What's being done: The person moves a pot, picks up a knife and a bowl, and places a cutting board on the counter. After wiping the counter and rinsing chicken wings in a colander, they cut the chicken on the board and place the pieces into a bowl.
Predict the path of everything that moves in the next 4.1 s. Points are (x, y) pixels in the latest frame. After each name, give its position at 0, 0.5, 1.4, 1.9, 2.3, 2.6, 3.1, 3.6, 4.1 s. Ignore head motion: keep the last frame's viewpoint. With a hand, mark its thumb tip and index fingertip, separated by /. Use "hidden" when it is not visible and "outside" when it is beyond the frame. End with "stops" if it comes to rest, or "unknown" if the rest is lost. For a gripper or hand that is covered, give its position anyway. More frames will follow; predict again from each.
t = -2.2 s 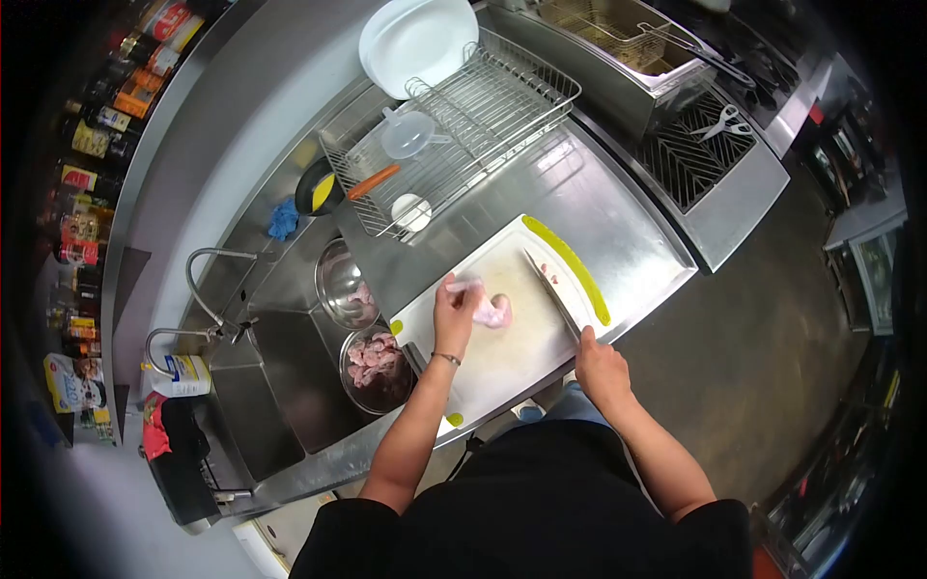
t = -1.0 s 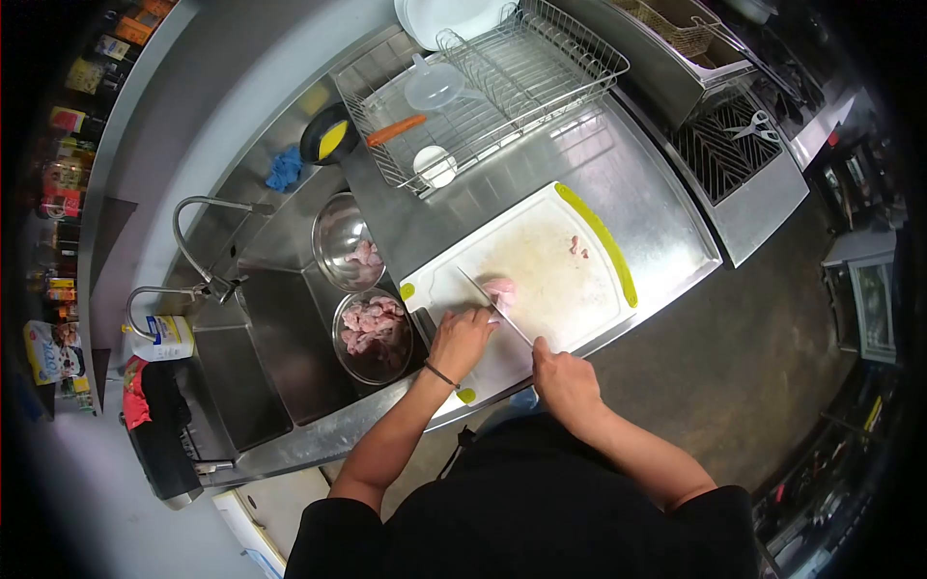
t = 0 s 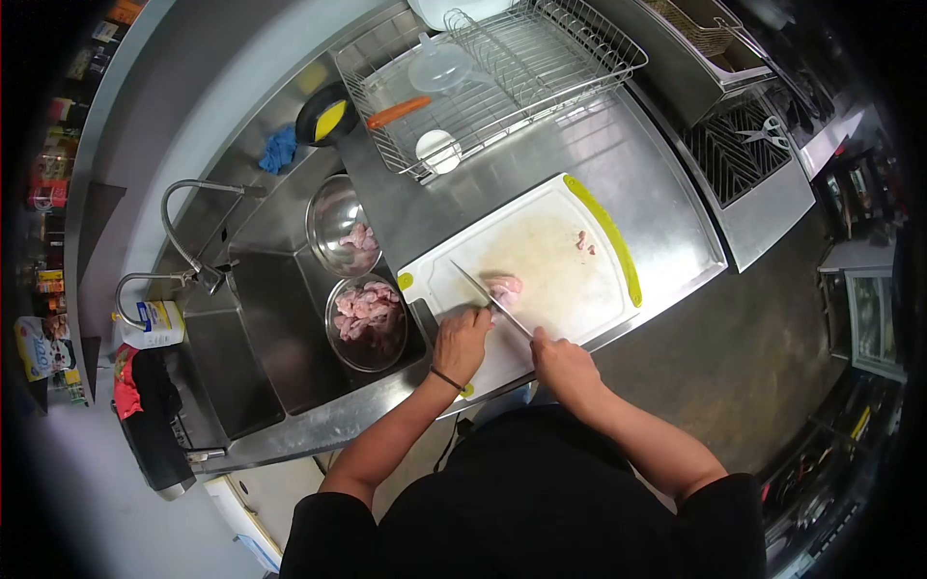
chef's knife with black handle: (505, 313) (490, 297) (512, 285) (521, 280) (522, 278) (539, 273) (503, 282) (501, 274) (502, 274)
raw chicken wing: (503, 292) (492, 282) (518, 271) (518, 263) (509, 250) (508, 253) (505, 265) (507, 260) (501, 255)
left hand: (491, 320)/(483, 318) (486, 312)/(479, 311) (499, 300)/(501, 291) (496, 291)/(496, 281) (494, 285)/(490, 276) (495, 282)/(488, 269) (483, 293)/(482, 285) (484, 292)/(484, 279) (485, 283)/(484, 271)
right hand: (538, 345)/(544, 339) (523, 321)/(525, 315) (552, 314)/(553, 309) (554, 310)/(560, 309) (545, 302)/(551, 301) (559, 301)/(568, 297) (531, 307)/(541, 305) (537, 300)/(535, 290) (525, 287)/(529, 282)

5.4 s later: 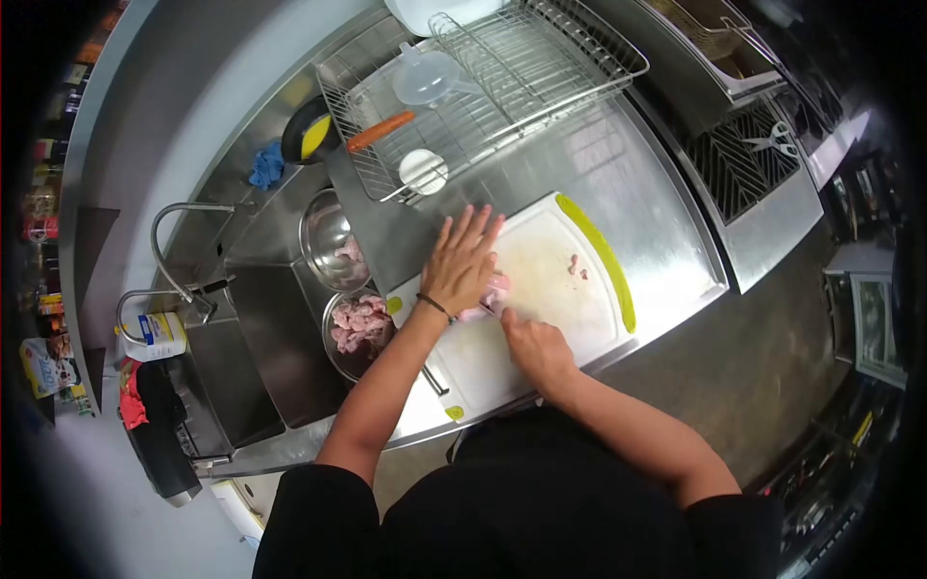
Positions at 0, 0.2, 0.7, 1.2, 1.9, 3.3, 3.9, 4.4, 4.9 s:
chef's knife with black handle: (497, 308) (492, 306) (487, 302) (486, 306) (498, 311) (548, 293) (502, 313) (563, 298) (569, 302)
raw chicken wing: (492, 294) (492, 294) (491, 286) (484, 284) (493, 293) (452, 284) (398, 344) (467, 285) (490, 286)
left hand: (490, 256)/(499, 216) (484, 254)/(485, 221) (479, 307)/(472, 299) (481, 311)/(472, 306) (470, 315)/(464, 312) (453, 295)/(453, 289) (385, 345)/(400, 355) (468, 291)/(456, 281) (481, 299)/(463, 289)
right hand: (516, 329)/(516, 325) (514, 326)/(516, 323) (509, 316)/(516, 310) (526, 333)/(526, 321) (528, 331)/(536, 319) (558, 322)/(570, 323) (520, 335)/(529, 332) (571, 327)/(572, 331) (571, 326)/(572, 331)

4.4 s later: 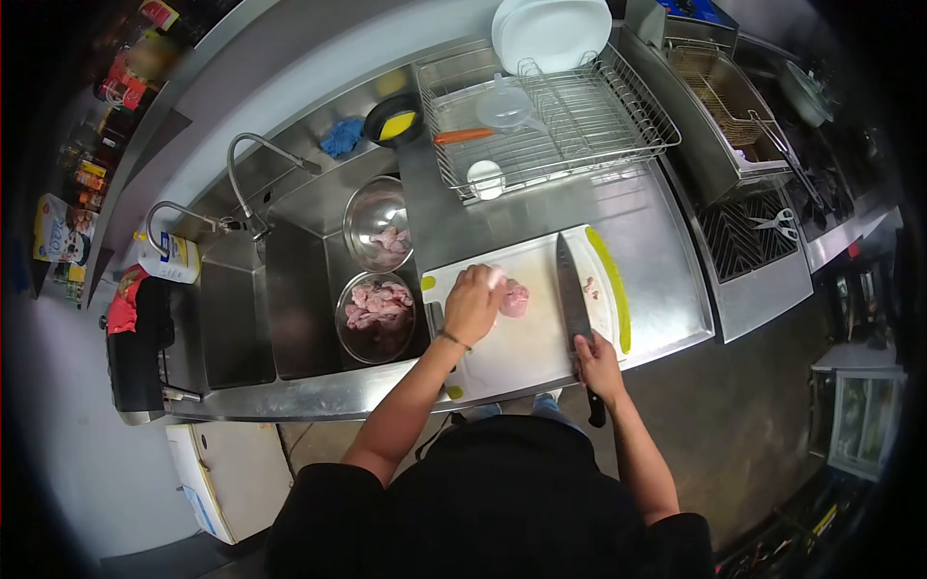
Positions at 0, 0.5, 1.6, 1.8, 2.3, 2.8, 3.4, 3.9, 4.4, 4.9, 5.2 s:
chef's knife with black handle: (575, 308) (580, 311) (590, 311) (589, 312) (586, 312) (606, 317) (593, 312) (577, 294) (564, 299) (573, 335) (570, 307)
raw chicken wing: (497, 281) (516, 288) (384, 231) (384, 231) hidden hidden hidden hidden hidden hidden hidden
raw chicken drumette: (514, 300) (497, 293) hidden hidden hidden hidden hidden hidden hidden hidden hidden
raw chicken wing: hidden hidden hidden (384, 295) (516, 280) (534, 292) (531, 291) (526, 292) (517, 289) stops
left hand: (501, 280)/(493, 270) (509, 291)/(497, 278) (411, 309)/(409, 304) (392, 293)/(388, 295) (499, 283)/(499, 278) (536, 299)/(537, 275) (541, 307)/(539, 301) (543, 313)/(545, 307) (542, 315)/(542, 311) (547, 306)/(543, 302) (544, 316)/(541, 313)
right hand: (577, 333)/(576, 340) (578, 331)/(577, 337) (586, 326)/(587, 341) (584, 328)/(585, 343) (582, 333)/(579, 336) (608, 339)/(611, 342) (605, 340)/(611, 337) (582, 328)/(589, 326) (575, 343)/(580, 336) (582, 377)/(587, 375) (574, 344)/(581, 340)

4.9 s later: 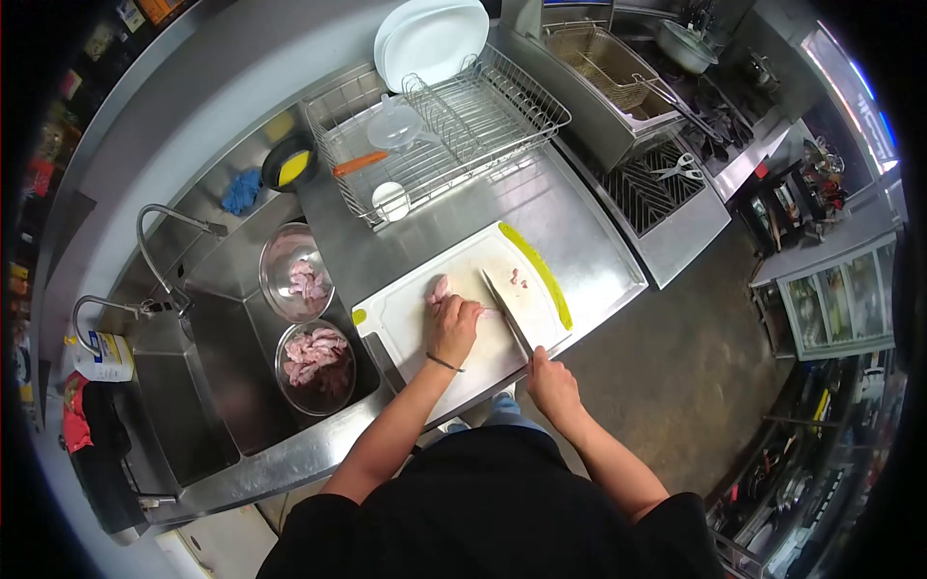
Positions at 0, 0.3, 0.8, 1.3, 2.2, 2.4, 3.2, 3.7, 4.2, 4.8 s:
chef's knife with black handle: (514, 326) (503, 300) (539, 289) (464, 322) (447, 325) (446, 328) (454, 344) (531, 312) (524, 312) (532, 316)
raw chicken wing: (442, 294) (444, 297) (453, 316) (431, 315) (444, 312) (446, 310) (425, 302) (426, 310) (441, 292) (461, 292)
raw chicken drumette: hidden hidden hidden hidden hidden hidden (370, 292) (429, 301) (476, 309) (476, 309)
left hand: (480, 306)/(477, 304) (481, 316)/(477, 314) (452, 297)/(432, 277) (436, 305)/(419, 300) (434, 317)/(427, 315) (443, 314)/(436, 316) (371, 296)/(362, 297) (427, 306)/(423, 301) (449, 291)/(438, 284) (466, 269)/(468, 245)
right hand: (537, 361)/(540, 358) (518, 333)/(524, 328) (548, 312)/(553, 310) (481, 356)/(490, 353) (479, 352)/(481, 349) (476, 355)/(477, 350) (497, 371)/(498, 364) (543, 338)/(552, 337) (542, 338)/(547, 336) (549, 343)/(555, 343)

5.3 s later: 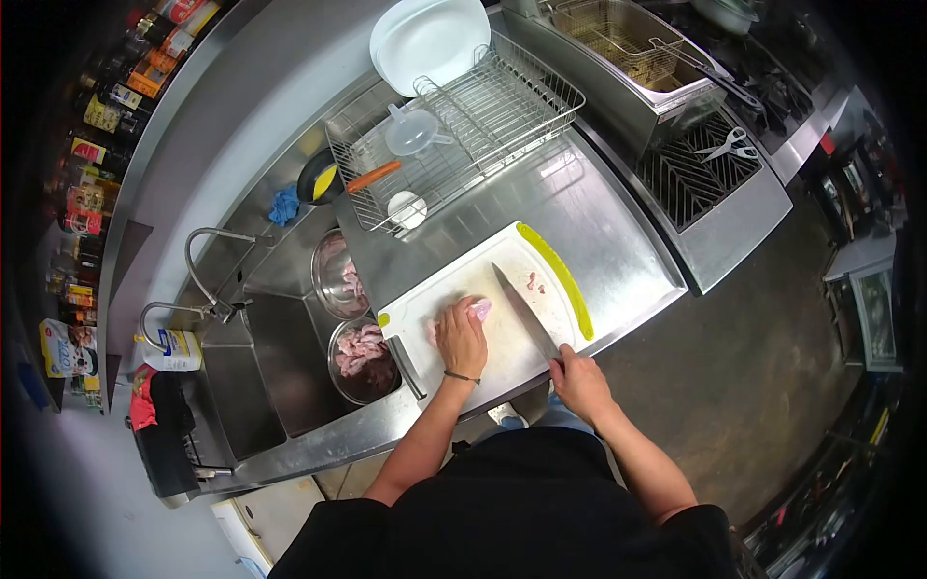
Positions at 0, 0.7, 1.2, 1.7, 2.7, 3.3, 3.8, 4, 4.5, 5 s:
chef's knife with black handle: (536, 327) (527, 341) (543, 343) (536, 344) (537, 329) (527, 332) (539, 326) (552, 322) (561, 322) (549, 322)
raw chicken wing: (478, 308) (483, 309) (502, 293) (500, 289) (433, 312) (318, 309) (354, 278) (354, 278) (354, 278) hidden
raw chicken drumette: (433, 333) (433, 333) (433, 333) (433, 333) (439, 331) (288, 330) hidden hidden hidden hidden
raw chicken wing: hidden hidden hidden hidden hidden hidden hidden hidden (363, 363) (356, 328)
left hand: (473, 307)/(468, 295) (486, 304)/(479, 300) (504, 287)/(499, 285) (505, 286)/(497, 285) (448, 330)/(443, 311) (305, 320)/(318, 325) (352, 345)/(348, 345) (371, 375)/(363, 355) (372, 369)/(367, 360) (355, 328)/(356, 308)
right hand: (553, 359)/(562, 356) (562, 373)/(563, 368) (570, 381)/(571, 374) (560, 378)/(562, 373) (550, 357)/(558, 357) (535, 357)/(535, 353) (540, 351)/(545, 357) (550, 348)/(555, 357) (556, 346)/(564, 352) (549, 349)/(552, 357)

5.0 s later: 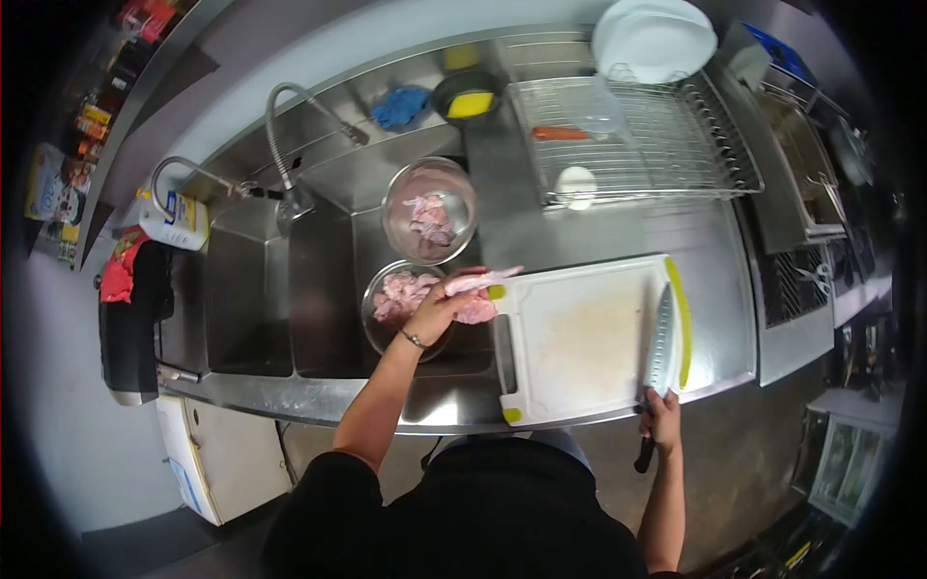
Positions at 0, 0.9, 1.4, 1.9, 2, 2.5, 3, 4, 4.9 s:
chef's knife with black handle: (659, 362) (645, 340) (639, 329) (642, 344) (643, 356) (642, 373) (668, 366) (631, 349) (623, 336)
raw chicken wing: (475, 292) (616, 349) (613, 350) (611, 345) (612, 344) (602, 328) (612, 325) (598, 342) (598, 338)
left hand: (475, 292)/(484, 269) (622, 364)/(630, 335) (615, 360)/(627, 333) (607, 359)/(618, 339) (607, 351)/(617, 335) (599, 329)/(605, 316) (607, 326)/(615, 313) (614, 301)/(611, 299) (609, 293)/(604, 294)
right hand: (649, 387)/(648, 394) (650, 376)/(655, 375) (645, 370)/(651, 363) (644, 386)/(648, 383) (647, 394)/(651, 391) (646, 412)/(650, 409) (667, 396)/(668, 397) (636, 390)/(638, 388) (628, 375)/(631, 373)

